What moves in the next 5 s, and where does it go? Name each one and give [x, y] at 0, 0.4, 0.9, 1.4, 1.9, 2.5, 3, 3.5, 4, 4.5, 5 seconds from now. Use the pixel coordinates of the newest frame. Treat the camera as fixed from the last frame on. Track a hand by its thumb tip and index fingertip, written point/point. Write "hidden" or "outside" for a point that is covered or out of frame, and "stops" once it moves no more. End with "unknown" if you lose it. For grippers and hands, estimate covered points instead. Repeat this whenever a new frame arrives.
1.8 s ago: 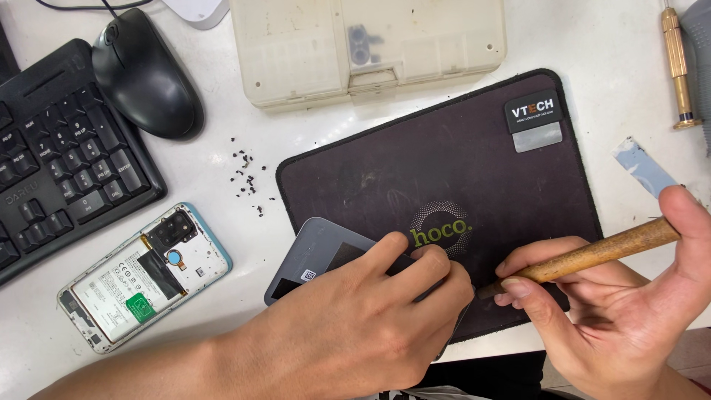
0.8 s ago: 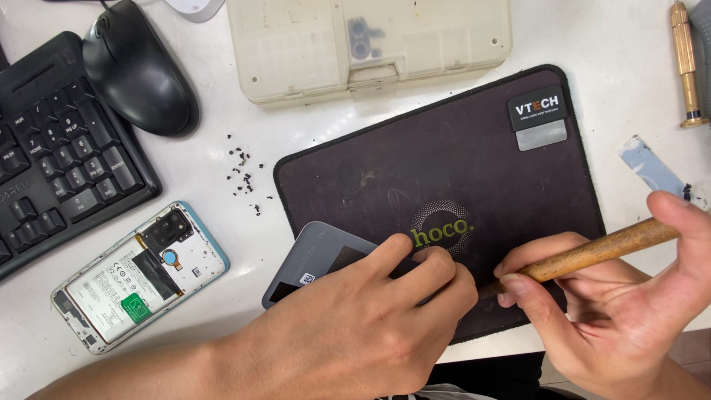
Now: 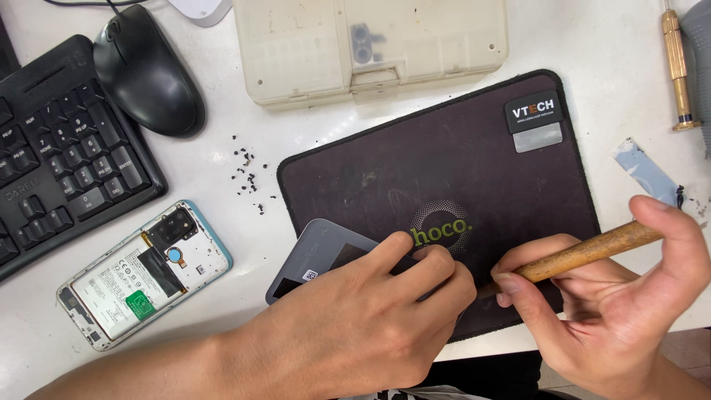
wooden-handled scraper blade: [571, 258] [571, 260] [569, 254] [567, 255] [562, 256] [557, 256] [554, 256] [549, 260] [553, 257] [544, 258] [542, 256]
left hand: [422, 336]/[405, 314] [424, 329]/[416, 308] stops
right hand: [513, 275]/[616, 208] [516, 275]/[614, 208] [518, 273]/[617, 199] [519, 273]/[615, 198] [515, 272]/[612, 195] [510, 274]/[601, 194] [513, 275]/[596, 196] [505, 280]/[585, 206] [511, 275]/[595, 195] [502, 279]/[578, 202] [505, 275]/[581, 197]

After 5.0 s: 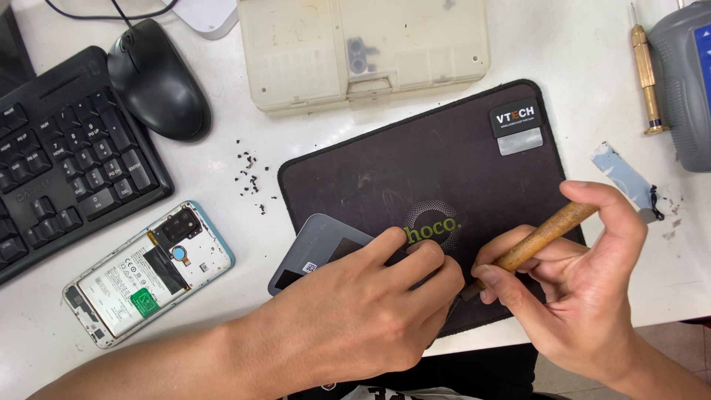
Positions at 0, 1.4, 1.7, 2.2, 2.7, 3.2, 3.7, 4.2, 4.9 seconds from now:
right hand: [496, 268]/[564, 192] [494, 271]/[559, 197] [501, 270]/[572, 196] [498, 270]/[568, 195] [495, 268]/[558, 195] stops

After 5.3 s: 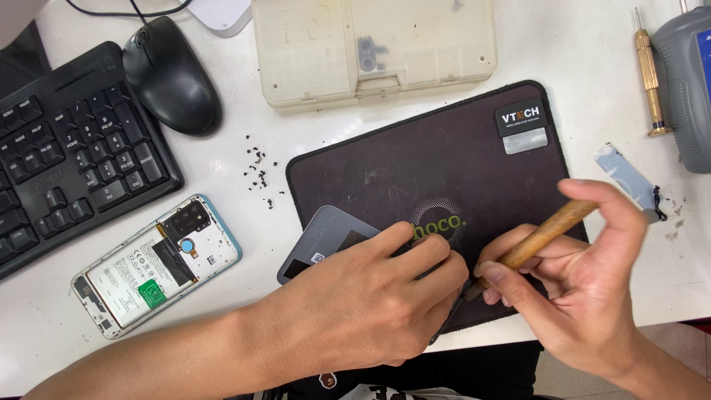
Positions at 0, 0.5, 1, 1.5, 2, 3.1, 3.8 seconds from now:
left hand: [429, 309]/[421, 291] [427, 308]/[416, 291] [424, 308]/[421, 288] [425, 307]/[417, 287] [430, 306]/[417, 289] [416, 337]/[423, 289] [413, 332]/[423, 289]

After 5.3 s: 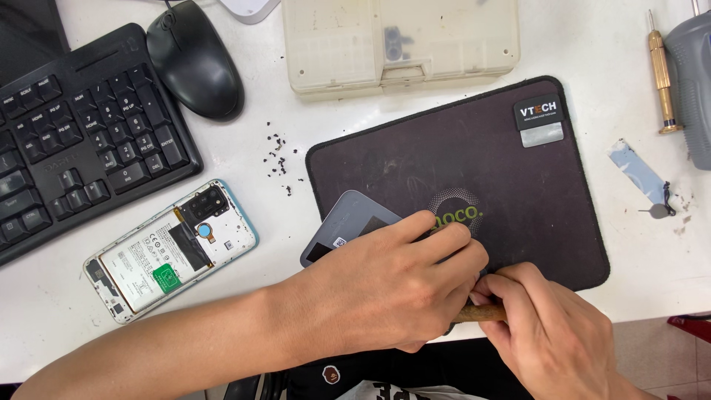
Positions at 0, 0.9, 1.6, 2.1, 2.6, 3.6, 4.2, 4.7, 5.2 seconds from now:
gray phone back cover: [391, 262] [391, 261] [392, 257] [400, 257] [403, 257] [399, 244] [415, 232] [407, 240] [402, 243]
wooden-handled scraper blade: [520, 313] [521, 308] [571, 262] [345, 169] [312, 133] [588, 238] [584, 246] [586, 242] [578, 229]
left hand: [441, 303]/[419, 287] [448, 298]/[421, 284] [426, 340]/[461, 274] [418, 335]/[465, 267] [422, 341]/[470, 273] [433, 288]/[465, 253] [422, 317]/[483, 244] [441, 291]/[470, 271] [432, 290]/[467, 261]
right hand: [480, 310]/[493, 282] [489, 321]/[497, 293] [525, 258]/[528, 247] [306, 194]/[325, 193] [276, 142]/[286, 155] [546, 256]/[694, 167] [549, 253]/[651, 168] [539, 251]/[659, 165] [540, 246]/[649, 153]

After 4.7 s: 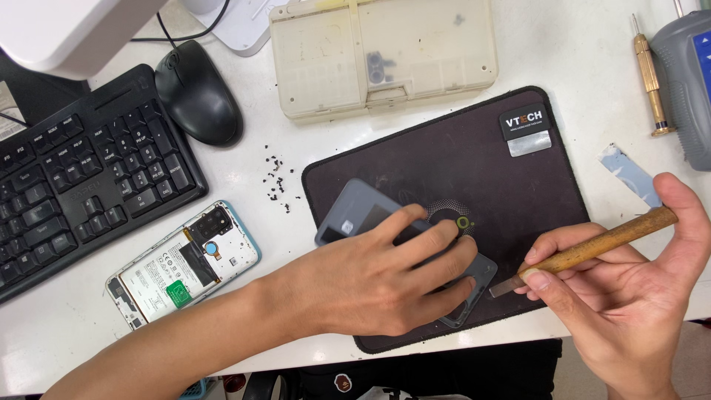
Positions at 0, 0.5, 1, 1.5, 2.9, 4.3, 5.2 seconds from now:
gray phone back cover: [404, 253] [400, 256] [410, 251] [419, 260] [405, 269] stops
wooden-handled scraper blade: [583, 252] [575, 240] [591, 235] [593, 248] [561, 240] [551, 241] [554, 240]
left hand: [438, 302]/[466, 283] [429, 301]/[463, 273] [366, 297]/[413, 200] [380, 288]/[430, 255] [420, 307]/[472, 273] [441, 314]/[467, 269] [445, 318]/[464, 275]
right hand: [539, 262]/[652, 174] [539, 257]/[643, 163] [551, 246]/[664, 158] [552, 264]/[666, 173] [535, 262]/[611, 164] [517, 268]/[573, 176] [525, 262]/[584, 175]

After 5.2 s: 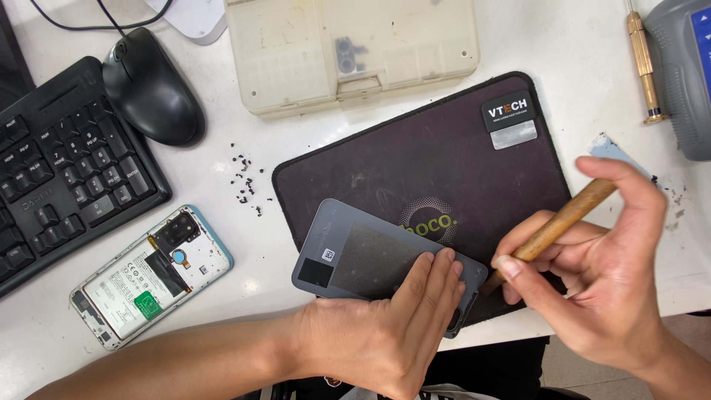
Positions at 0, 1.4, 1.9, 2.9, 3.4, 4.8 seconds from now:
wooden-handled scraper blade: [548, 236] [543, 239] [540, 241] [554, 236] [548, 235] [534, 241]
right hand: [516, 259]/[580, 164] [509, 261]/[572, 174] [508, 263]/[564, 174] [518, 259]/[585, 168] [514, 260]/[579, 169] [506, 265]/[555, 175]

